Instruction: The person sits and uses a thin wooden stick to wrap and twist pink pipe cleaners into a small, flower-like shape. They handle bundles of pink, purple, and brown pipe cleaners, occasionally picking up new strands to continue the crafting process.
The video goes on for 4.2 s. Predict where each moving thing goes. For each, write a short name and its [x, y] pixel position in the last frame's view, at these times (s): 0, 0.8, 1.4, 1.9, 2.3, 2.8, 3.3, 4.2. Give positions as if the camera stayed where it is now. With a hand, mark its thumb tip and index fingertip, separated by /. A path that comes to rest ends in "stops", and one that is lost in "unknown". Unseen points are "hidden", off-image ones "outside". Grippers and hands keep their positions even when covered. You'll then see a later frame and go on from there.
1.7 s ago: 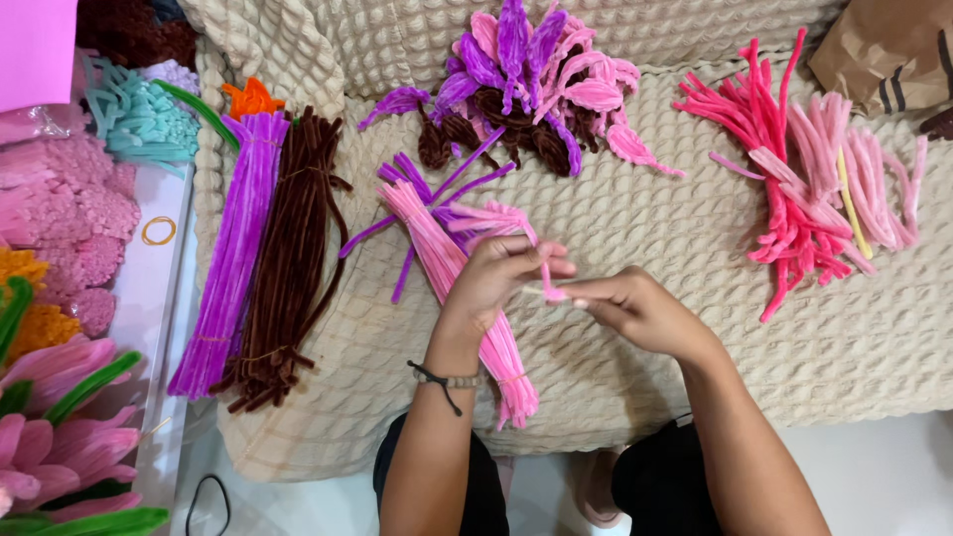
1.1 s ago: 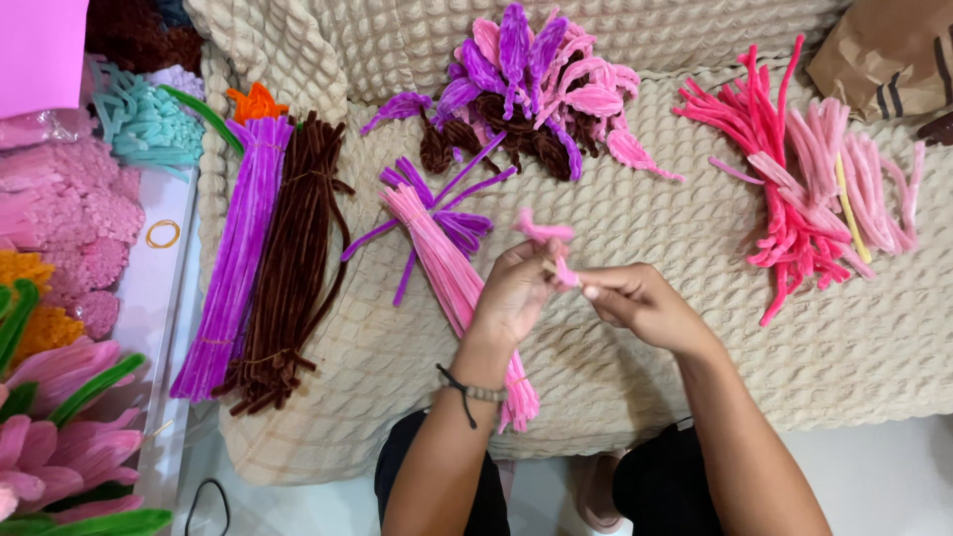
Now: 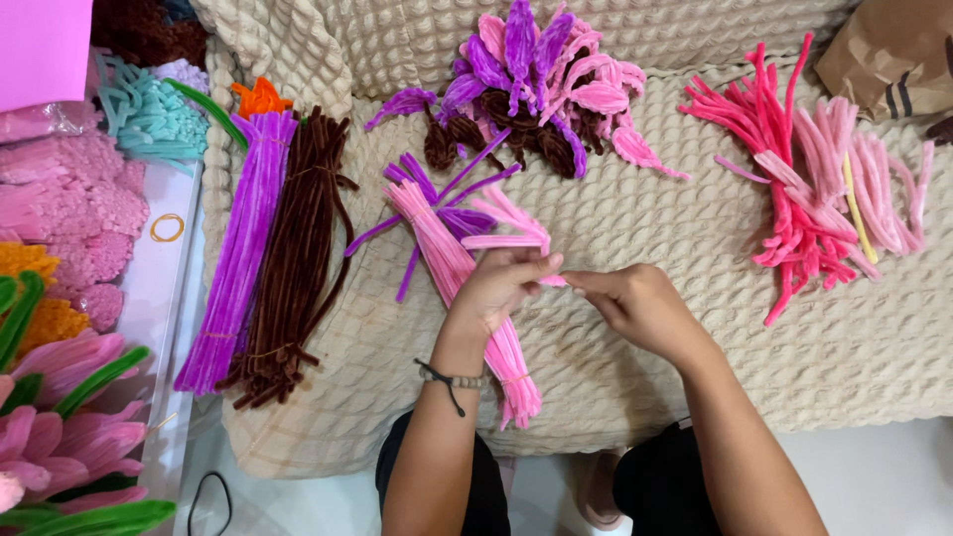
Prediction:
small pink pipe cleaner petal: [524, 237] [562, 239] [550, 245] [534, 225] [555, 222] [554, 233] [563, 262] [556, 255]
thin wooden stick: [572, 284] [575, 291] [578, 297] [581, 256] [600, 249] [621, 244] [610, 251] [710, 248]
left hand: [564, 256]/[545, 263] [556, 273]/[541, 271] [562, 247]/[565, 255] [543, 221]/[538, 206] [548, 221]/[549, 205] [556, 232]/[545, 211] [564, 237]/[563, 220] [563, 236]/[560, 217]
right hand: [585, 290]/[559, 279] [581, 293]/[565, 285] [579, 299]/[552, 292] [582, 264]/[566, 238] [594, 253]/[589, 238] [599, 249]/[595, 246] [596, 249]/[595, 250] [581, 246]/[582, 245]

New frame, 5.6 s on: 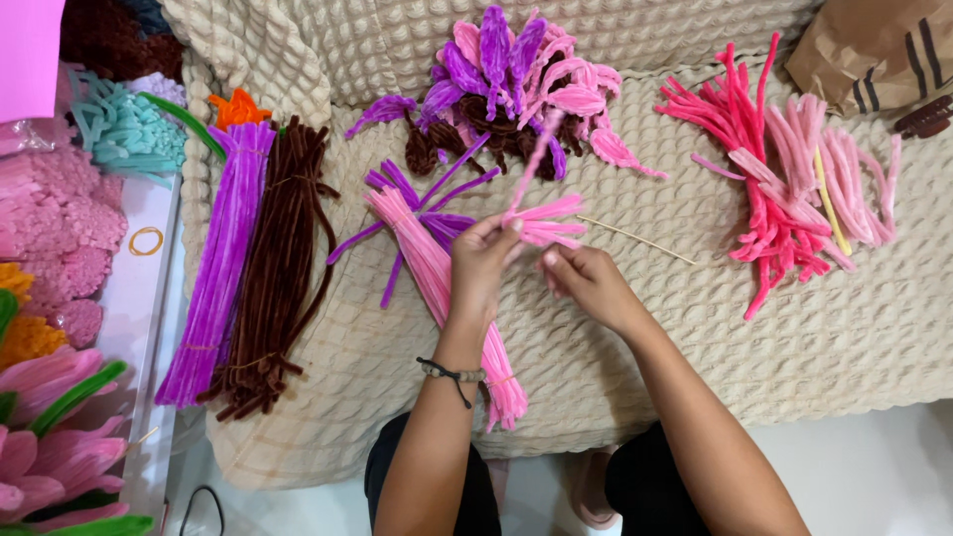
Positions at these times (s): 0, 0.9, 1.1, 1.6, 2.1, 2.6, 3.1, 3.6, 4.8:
small pink pipe cleaner petal: [539, 223] [562, 229] [564, 234] [572, 246] [564, 249] [564, 240] [574, 254] [556, 246] [559, 254]
left hand: [522, 221]/[518, 210] [546, 234]/[545, 223] [553, 236]/[552, 216] [566, 247]/[571, 243] [554, 239]/[555, 235] [553, 236]/[552, 220] [568, 240]/[579, 246] [544, 236]/[548, 222] [555, 246]/[553, 228]
right hand: [545, 257]/[546, 287] [580, 231]/[574, 234] [569, 240]/[570, 246] [579, 232]/[581, 232] [582, 236]/[585, 243] [577, 236]/[576, 238] [594, 228]/[594, 228] [574, 242]/[581, 241] [600, 234]/[610, 228]

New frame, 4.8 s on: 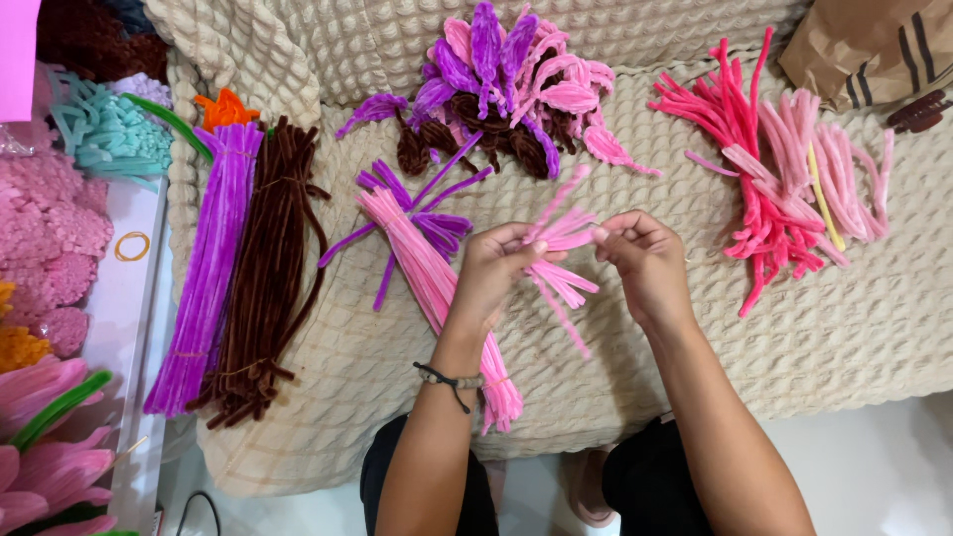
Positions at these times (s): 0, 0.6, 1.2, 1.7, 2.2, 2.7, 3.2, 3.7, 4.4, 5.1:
small pink pipe cleaner petal: [552, 253] [567, 245] [572, 243] [576, 250] [535, 221] [571, 244] [562, 250] [565, 258] [553, 274] [543, 303]
left hand: [548, 245]/[547, 228] [555, 249]/[551, 232] [573, 251]/[569, 238] [578, 268]/[586, 268] [540, 236]/[554, 231] [583, 270]/[593, 266] [571, 246]/[586, 260] [582, 269]/[592, 285] [573, 259]/[574, 283] [553, 308]/[541, 320]
right hand: [593, 233]/[604, 226] [581, 236]/[587, 231] [574, 236]/[559, 255] [582, 244]/[579, 276] [595, 232]/[576, 208] [587, 233]/[576, 262] [566, 231]/[567, 271] [569, 217]/[562, 264] [562, 243]/[558, 277] [557, 284]/[536, 279]

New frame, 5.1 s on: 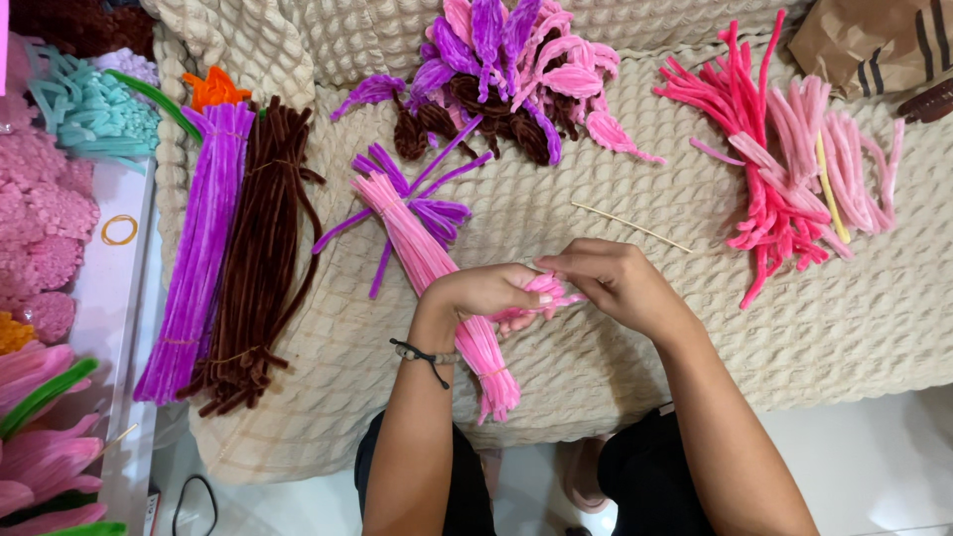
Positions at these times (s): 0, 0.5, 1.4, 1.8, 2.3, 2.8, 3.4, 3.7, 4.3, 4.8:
small pink pipe cleaner petal: [542, 295] [521, 303] [536, 219] [541, 227] [544, 231] [541, 236] [548, 229] stops
left hand: [552, 299]/[539, 312] [536, 308]/[526, 330] [578, 223]/[581, 222] [576, 232]/[581, 229] [552, 227]/[543, 197] [523, 217]/[517, 206] [534, 214]/[524, 225] [525, 203]/[530, 204] [524, 204]/[514, 229] [532, 207]/[542, 218]
right hand: [556, 275]/[535, 269] [533, 319]/[526, 292] [562, 240]/[567, 240] [560, 253]/[566, 281] [564, 246]/[574, 277] [568, 252]/[574, 273] [573, 238]/[584, 268] stops

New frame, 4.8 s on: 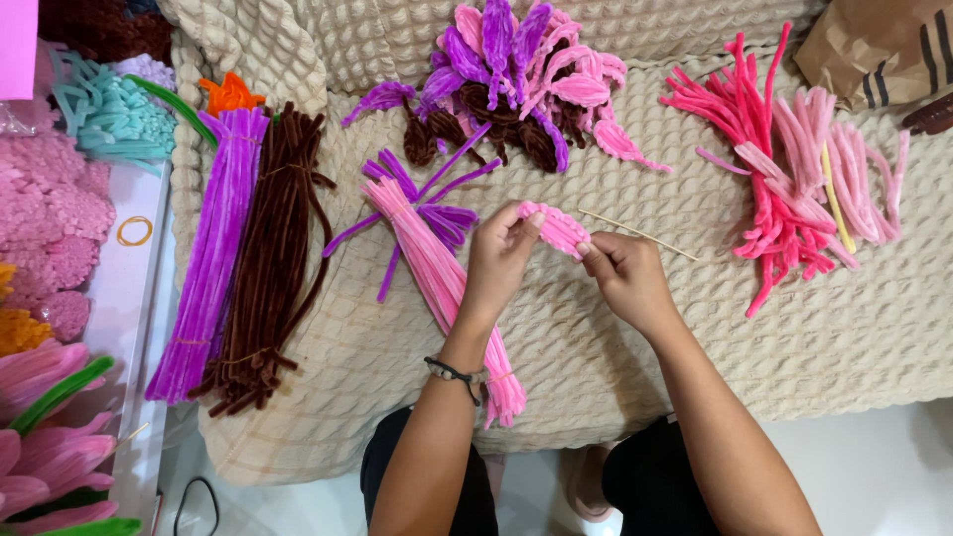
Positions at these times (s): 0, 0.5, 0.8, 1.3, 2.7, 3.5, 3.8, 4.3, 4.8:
small pink pipe cleaner petal: [557, 229] [556, 229] [553, 242] [557, 298] [555, 283] [577, 243] [578, 261] [551, 270] [541, 279]
left hand: [540, 213]/[549, 224] [584, 225]/[588, 212] [562, 230]/[574, 216] [550, 300]/[546, 312] [571, 272]/[569, 305] [572, 238]/[563, 279] [583, 261]/[562, 292] [556, 267]/[548, 291] [540, 279]/[536, 294]
right hand: [579, 244]/[587, 275] [573, 246]/[585, 281] [575, 257]/[592, 292] [561, 298]/[573, 312] [562, 273]/[555, 267] [573, 253]/[572, 233] [582, 249]/[580, 240] [558, 271]/[553, 260] [544, 279]/[566, 290]

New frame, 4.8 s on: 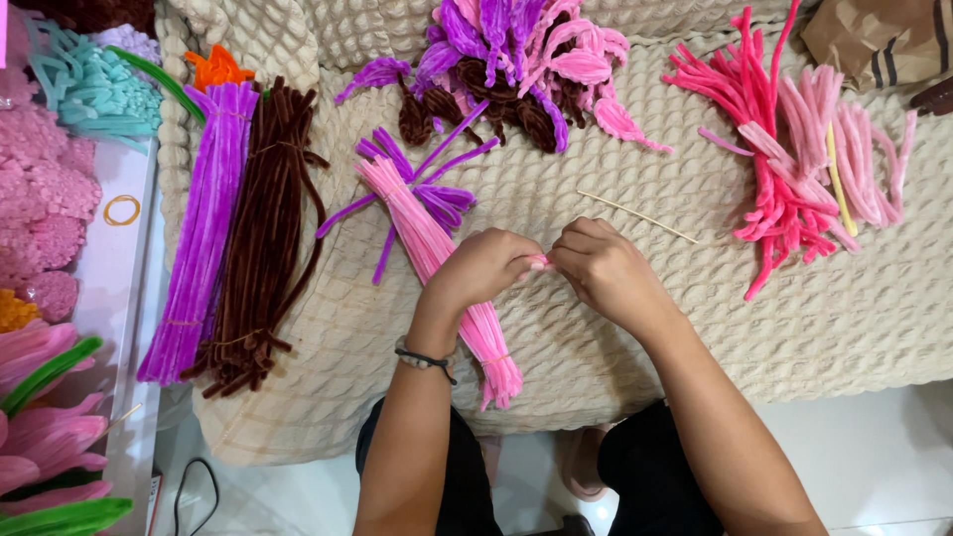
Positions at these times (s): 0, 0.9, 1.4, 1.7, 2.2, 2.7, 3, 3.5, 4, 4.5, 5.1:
small pink pipe cleaner petal: [539, 262] [555, 228] [551, 244] [542, 267] [602, 269] [536, 270] [571, 244] [541, 257] [579, 236] [543, 278] [576, 227]
left hand: [539, 262]/[534, 277] [540, 233]/[550, 234] [546, 258]/[554, 267] [542, 270]/[547, 282] [579, 254]/[585, 257] [562, 248]/[570, 243] [576, 247]/[582, 239] [557, 246]/[569, 230] [567, 238]/[578, 232] [572, 252]/[582, 246] [576, 231]/[582, 223]
right hand: [543, 262]/[565, 273] [558, 244]/[561, 247] [564, 243]/[561, 241] [552, 265]/[556, 264] [590, 265]/[585, 271] [584, 246]/[573, 247] [580, 243]/[589, 246] [589, 236]/[579, 231] [590, 236]/[588, 247] [596, 242]/[590, 246] [592, 207]/[603, 231]

